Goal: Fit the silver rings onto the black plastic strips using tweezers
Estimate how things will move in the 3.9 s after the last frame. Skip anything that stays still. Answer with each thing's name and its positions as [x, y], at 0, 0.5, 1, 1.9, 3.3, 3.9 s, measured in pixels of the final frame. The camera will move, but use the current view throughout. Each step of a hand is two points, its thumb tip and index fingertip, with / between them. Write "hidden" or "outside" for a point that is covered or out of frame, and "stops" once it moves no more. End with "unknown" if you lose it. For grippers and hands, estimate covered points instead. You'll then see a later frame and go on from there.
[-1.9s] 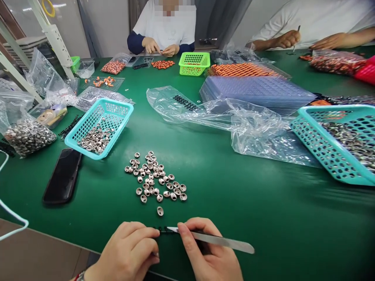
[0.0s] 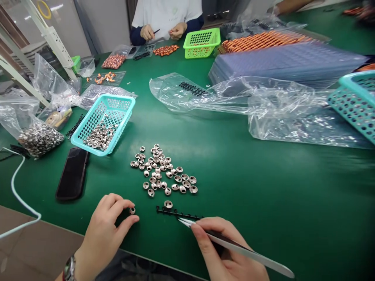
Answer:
silver oval ring: [132, 210] [133, 213] [137, 216] [145, 223] hidden hidden
left hand: [131, 207]/[133, 209] [131, 210]/[139, 209] [142, 219]/[150, 223] [144, 220]/[153, 223] [149, 224]/[157, 231] [162, 226]/[175, 223]

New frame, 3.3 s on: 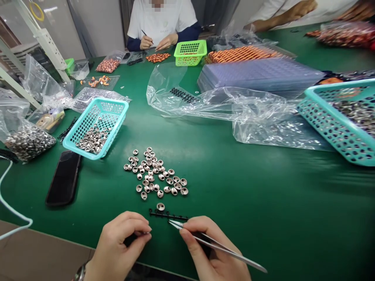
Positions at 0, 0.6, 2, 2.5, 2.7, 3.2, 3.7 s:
metal tweezers: [217, 246] [218, 246] hidden hidden hidden [232, 253] [224, 251]
left hand: [142, 228]/[150, 234] [155, 230]/[168, 226] [154, 229]/[176, 221] [153, 230]/[171, 226] [153, 229]/[170, 217] [154, 231]/[170, 219] [155, 232]/[170, 219]

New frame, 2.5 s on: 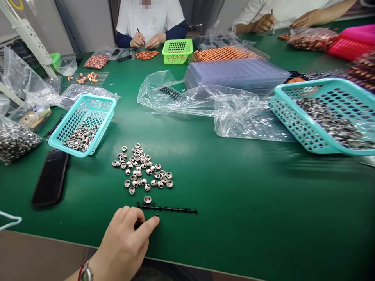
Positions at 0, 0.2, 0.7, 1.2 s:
left hand: [140, 224]/[157, 218] [140, 223]/[156, 210] stops

